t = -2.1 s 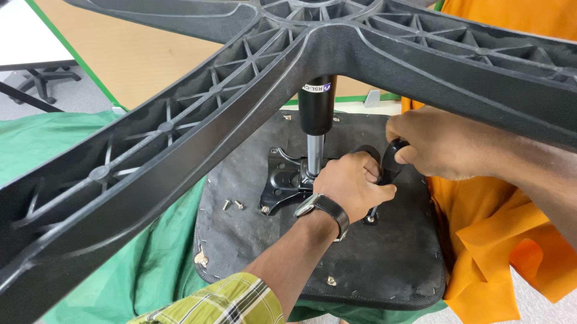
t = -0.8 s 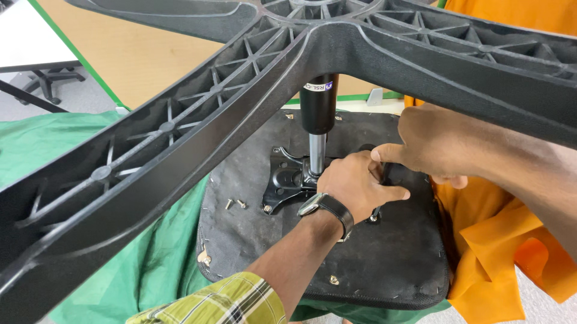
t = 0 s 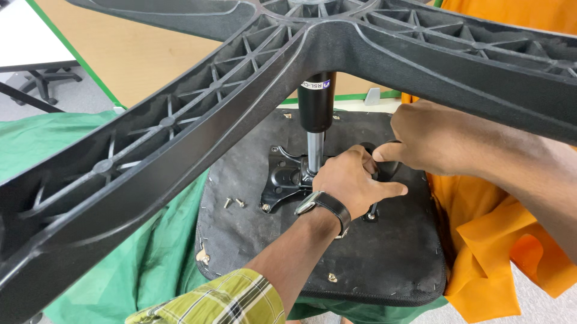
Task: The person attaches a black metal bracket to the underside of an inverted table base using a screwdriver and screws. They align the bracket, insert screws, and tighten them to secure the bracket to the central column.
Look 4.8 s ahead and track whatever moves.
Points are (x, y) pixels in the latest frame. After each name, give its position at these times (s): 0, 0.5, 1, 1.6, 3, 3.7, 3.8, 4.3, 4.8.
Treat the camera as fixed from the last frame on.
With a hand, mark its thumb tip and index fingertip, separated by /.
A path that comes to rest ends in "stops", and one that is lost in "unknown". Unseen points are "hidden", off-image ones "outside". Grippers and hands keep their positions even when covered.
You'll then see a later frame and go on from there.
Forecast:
black-handled screwdriver: (383, 173) (383, 159) (383, 172) (381, 162) (386, 172) (383, 172) (384, 169) (384, 176) (382, 176)
left hand: (404, 192)/(371, 172) (382, 183)/(376, 162) (401, 189)/(371, 175) (378, 186)/(379, 170) (376, 210)/(366, 212) (367, 213)/(364, 210) (371, 218)/(362, 211) (369, 215)/(358, 209) (371, 215)/(362, 213)
right hand: (375, 156)/(421, 157) (382, 173)/(391, 140) (377, 157)/(431, 157) (399, 170)/(386, 144) (379, 166)/(404, 154) (386, 168)/(402, 154) (377, 165)/(395, 146) (387, 169)/(410, 167) (380, 169)/(407, 165)

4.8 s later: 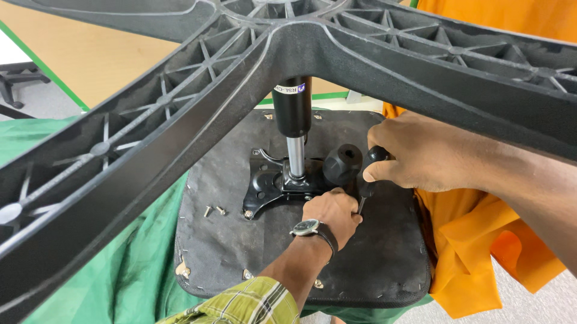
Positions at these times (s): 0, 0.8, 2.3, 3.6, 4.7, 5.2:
black-handled screwdriver: (369, 180) (370, 182) (379, 183) (377, 175) (370, 165) (371, 174)
left hand: (360, 218)/(352, 216) (355, 217)/(349, 210) (368, 224)/(349, 217) (356, 215)/(360, 210) (360, 214)/(362, 209) (361, 220)/(361, 214)
right hand: (366, 174)/(394, 169) (365, 173)/(395, 165) (354, 156)/(414, 175) (371, 176)/(354, 129) (386, 164)/(401, 139) (389, 170)/(384, 161)

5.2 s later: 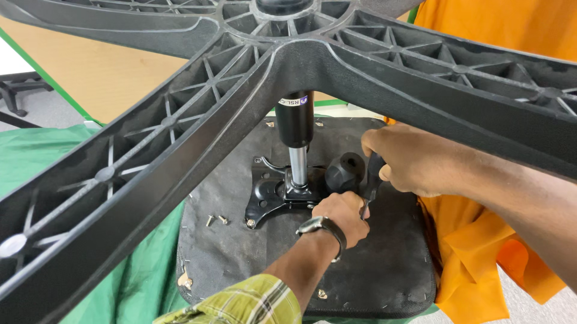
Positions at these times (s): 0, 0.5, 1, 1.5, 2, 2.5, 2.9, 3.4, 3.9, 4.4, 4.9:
black-handled screwdriver: (372, 180) (382, 183) (386, 186) (387, 186) (385, 186) (382, 188) (374, 177) (357, 172) (371, 197) (366, 168) (362, 169)
left hand: (362, 225)/(362, 219) (354, 228)/(356, 217) (351, 231)/(354, 222) (364, 224)/(354, 221) (364, 225)/(352, 218) (355, 230)/(354, 224) (351, 207)/(345, 207) (325, 189)/(309, 182) (308, 177)/(260, 151) (311, 166)/(298, 150) (324, 166)/(301, 155)
right hand: (390, 176)/(385, 167) (376, 174)/(413, 170) (376, 178)/(406, 162) (380, 180)/(406, 167) (378, 177)/(407, 166) (375, 180)/(403, 168) (368, 181)/(383, 166) (345, 183)/(356, 163) (344, 164)/(356, 152) (338, 192)/(351, 147) (341, 191)/(357, 153)

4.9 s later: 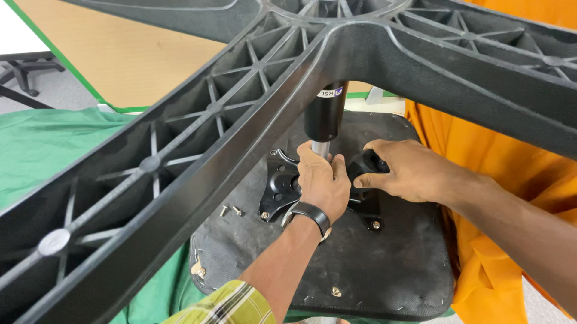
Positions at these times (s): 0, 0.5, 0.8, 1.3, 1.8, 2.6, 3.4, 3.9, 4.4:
black-handled screwdriver: (380, 165) (379, 170) (378, 169) (382, 168) (380, 171) hidden (481, 201) (487, 209) hidden
left hand: (341, 160)/(317, 147) (335, 162)/(319, 149) (334, 163)/(321, 147) (335, 165)/(320, 145) (336, 163)/(320, 146) (349, 140)/(325, 145) (332, 127)/(331, 148) (338, 132)/(332, 147) (326, 116)/(320, 128)
right hand: (359, 186)/(375, 148) (356, 190)/(374, 155) (358, 191)/(381, 164) (359, 189)/(379, 156) (355, 191)/(376, 157) (353, 188)/(380, 175) (352, 198)/(392, 196) (352, 197)/(389, 194) (362, 212)/(377, 190)

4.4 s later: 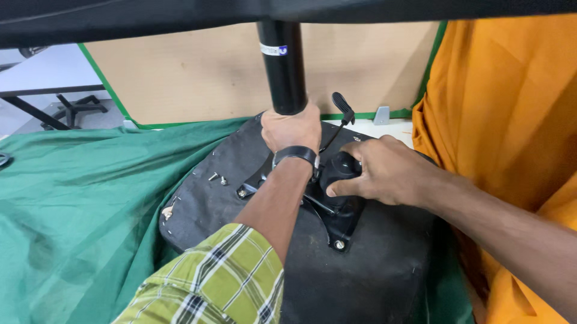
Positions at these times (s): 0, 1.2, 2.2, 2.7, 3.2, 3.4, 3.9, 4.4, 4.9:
black-handled screwdriver: hidden hidden (346, 166) (353, 159) (402, 163) (402, 166) (402, 171) (400, 175) (414, 194)
upside-down black office chair with bracket, column and star base: (296, 144) (296, 151) (290, 143) (291, 143) (294, 153) (290, 152) (290, 153) (286, 154) (291, 151)
left hand: (306, 97)/(302, 111) (316, 107)/(311, 121) (315, 124)/(305, 137) (335, 164)/(278, 138) (333, 182)/(284, 148) (328, 181)/(283, 148) (320, 151)/(292, 126) (304, 109)/(297, 122) (313, 110)/(303, 121)
right hand: (331, 196)/(357, 180) (296, 204)/(336, 197) (306, 175)/(325, 186) (335, 172)/(339, 140) (326, 168)/(343, 168) (325, 168)/(343, 167) (323, 170)/(345, 173) (320, 171)/(344, 175) (323, 178)/(351, 188)

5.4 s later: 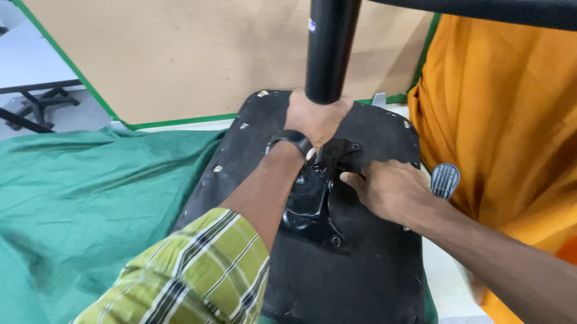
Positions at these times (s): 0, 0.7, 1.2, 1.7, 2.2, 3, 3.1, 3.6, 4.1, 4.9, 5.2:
black-handled screwdriver: (458, 199) (497, 230) (501, 196) (480, 195) (474, 222) hidden hidden hidden hidden hidden hidden
upside-down black office chair with bracket, column and star base: (316, 148) (318, 150) (318, 147) (314, 156) (310, 159) (304, 156) (306, 155) (311, 153) (312, 151) (309, 148) (311, 146)
left hand: (347, 99)/(333, 111) (345, 99)/(336, 110) (338, 88)/(319, 96) (328, 94)/(321, 105) (329, 99)/(314, 112) (324, 92)/(316, 109) (329, 92)/(320, 110) (339, 95)/(332, 110) (344, 97)/(333, 113) (343, 101)/(332, 115) (338, 117)/(333, 102)
right hand: (342, 175)/(371, 190) (345, 179)/(371, 199) (348, 183)/(368, 192) (353, 192)/(382, 205) (340, 202)/(371, 220) (318, 196)/(347, 221) (312, 195)/(340, 216) (300, 196)/(321, 226) (295, 198)/(312, 225) (286, 198)/(315, 219) (317, 188)/(337, 200)

